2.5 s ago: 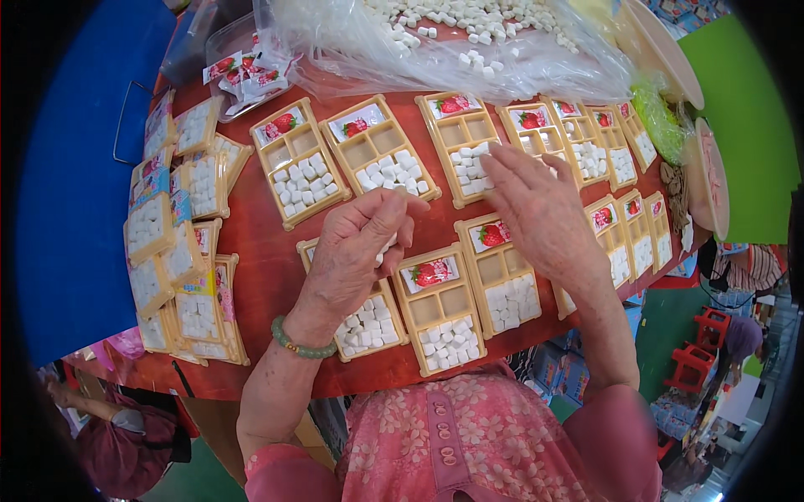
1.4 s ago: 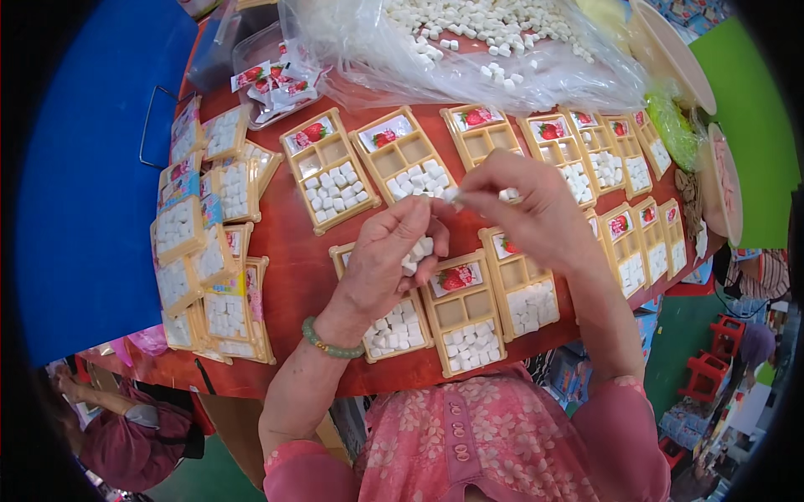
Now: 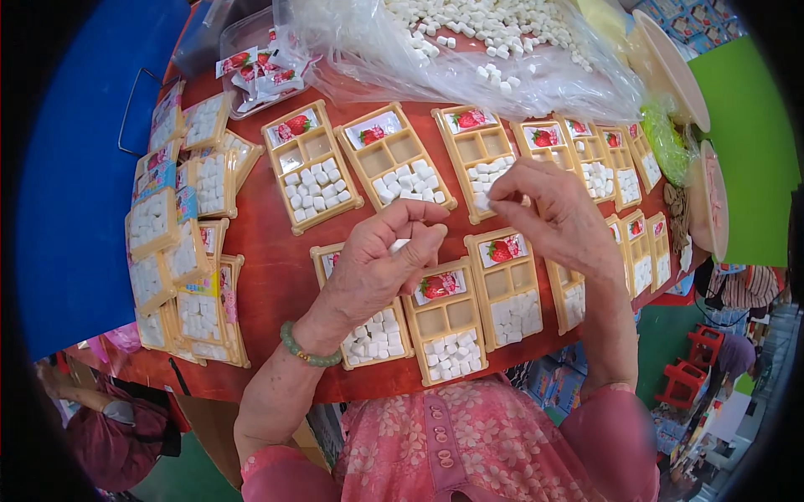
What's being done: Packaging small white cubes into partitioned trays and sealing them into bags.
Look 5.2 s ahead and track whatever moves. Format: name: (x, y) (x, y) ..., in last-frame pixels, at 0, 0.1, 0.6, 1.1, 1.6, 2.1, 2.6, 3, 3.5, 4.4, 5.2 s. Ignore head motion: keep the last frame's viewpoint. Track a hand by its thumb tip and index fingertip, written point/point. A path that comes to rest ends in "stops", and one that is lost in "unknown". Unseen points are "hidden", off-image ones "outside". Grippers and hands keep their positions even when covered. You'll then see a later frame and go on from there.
handful of small white cubes: (400, 247) (402, 252) (387, 242) (388, 240) (388, 239) (385, 240) (387, 241) (386, 250) (411, 281) (427, 295) (429, 291)
small white cube: hidden (451, 223) (501, 198) (497, 197) hidden hidden hidden hidden hidden hidden hidden
left hand: (434, 225)/(448, 220) (439, 229)/(451, 227) (421, 217)/(435, 229) (419, 215)/(436, 229) (420, 217)/(436, 230) (418, 216)/(434, 230) (421, 219)/(434, 228) (423, 236)/(431, 240) (442, 280)/(445, 277) (432, 260)/(453, 272) (447, 286)/(446, 295)
right hand: (498, 205)/(499, 197) (474, 224)/(473, 213) (506, 194)/(507, 191) (502, 192)/(504, 189) (506, 196)/(506, 190) (489, 239)/(493, 178) (471, 249)/(493, 167) (456, 243)/(477, 172) (455, 305)/(447, 271) (500, 273)/(522, 258) (559, 220)/(558, 212)

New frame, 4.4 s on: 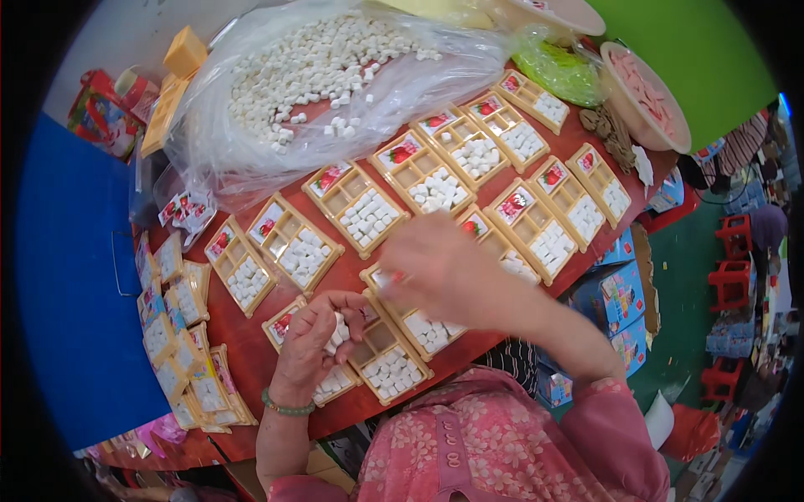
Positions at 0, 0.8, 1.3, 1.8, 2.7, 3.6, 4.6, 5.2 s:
handful of small white cubes: (337, 331) (340, 327) (338, 326) (340, 333) (337, 330) (335, 329) (385, 317) (413, 345)
left hand: (326, 304)/(357, 306) (347, 319)/(362, 325) (350, 320)/(363, 326) (356, 327)/(368, 333) (358, 324)/(368, 329) (355, 321)/(367, 323) (404, 310)/(413, 313) (423, 311)/(441, 315)
right hand: (386, 293)/(394, 273) (459, 214)/(454, 207) (459, 215)/(457, 210) (442, 236)/(440, 200) (430, 262)/(430, 184) (440, 247)/(443, 166) (418, 334)/(407, 300) (445, 328)/(443, 311)

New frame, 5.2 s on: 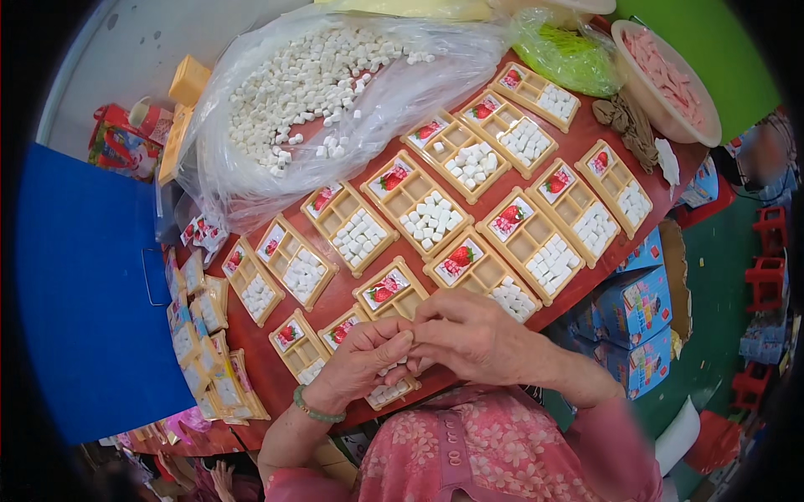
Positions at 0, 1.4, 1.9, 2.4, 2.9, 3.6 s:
handful of small white cubes: (393, 363) (353, 328) stops
left hand: (402, 332)/(425, 334) (372, 328)/(388, 322) stops
right hand: (421, 350)/(418, 334) (459, 223)/(469, 220) (459, 225)/(471, 222) (461, 226)/(463, 221) (459, 226)/(460, 221) (470, 230)/(465, 226)

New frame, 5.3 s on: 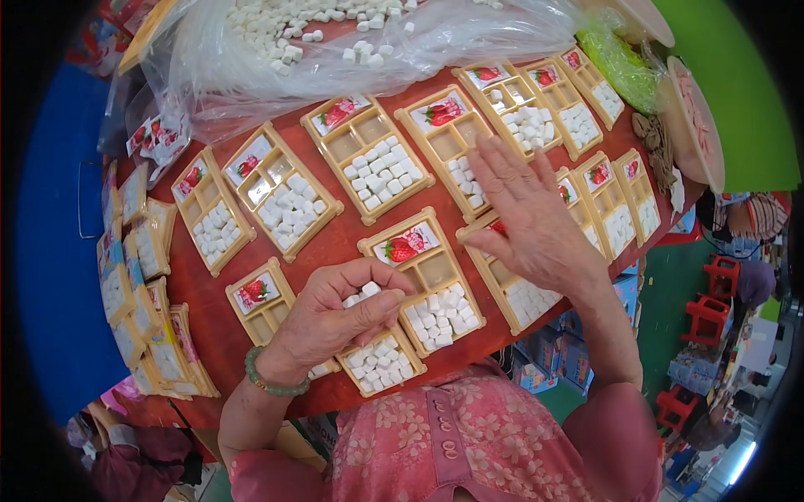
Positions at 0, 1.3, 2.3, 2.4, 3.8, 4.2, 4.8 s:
handful of small white cubes: (362, 295) (345, 287) (349, 289) stops
left hand: (393, 294)/(408, 291) (367, 283)/(384, 277) (373, 286)/(388, 284) (374, 287)/(389, 285) (379, 289)/(397, 286) unknown
right hand: (472, 228)/(475, 153) (491, 209)/(518, 134) (507, 198)/(535, 128) (507, 194)/(533, 124) unknown

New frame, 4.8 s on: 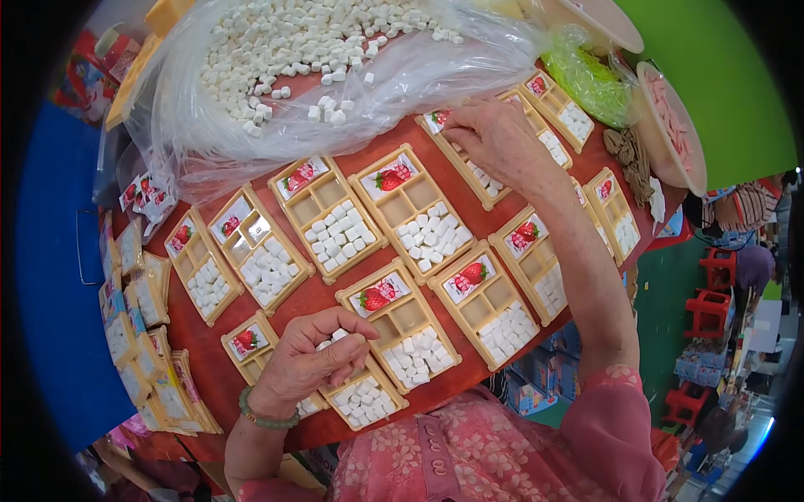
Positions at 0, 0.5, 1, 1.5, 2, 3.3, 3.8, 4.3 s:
small white cube: (458, 140) (455, 140) (499, 173) (498, 190) (488, 187) hidden hidden hidden
right hand: (450, 133)/(454, 122) (463, 140)/(460, 130) (502, 177)/(503, 167) (510, 194)/(507, 189) (504, 189)/(501, 184) (497, 193)/(494, 183) (487, 198)/(492, 193) (497, 203)/(495, 198)

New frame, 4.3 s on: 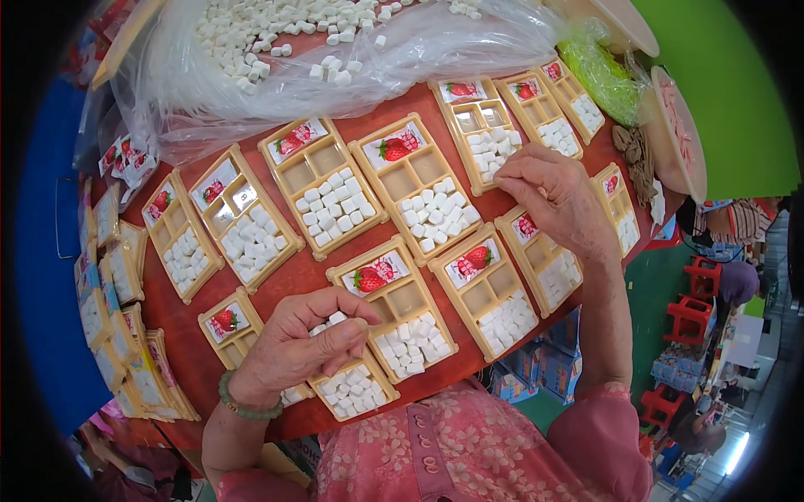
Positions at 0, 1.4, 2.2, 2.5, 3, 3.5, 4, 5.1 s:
right hand: (506, 185)/(504, 180) (497, 219)/(508, 151) (487, 201)/(498, 137) (512, 176)/(513, 134) (506, 149)/(503, 132) (524, 154)/(527, 145) (510, 187)/(505, 177) (515, 191)/(519, 188)

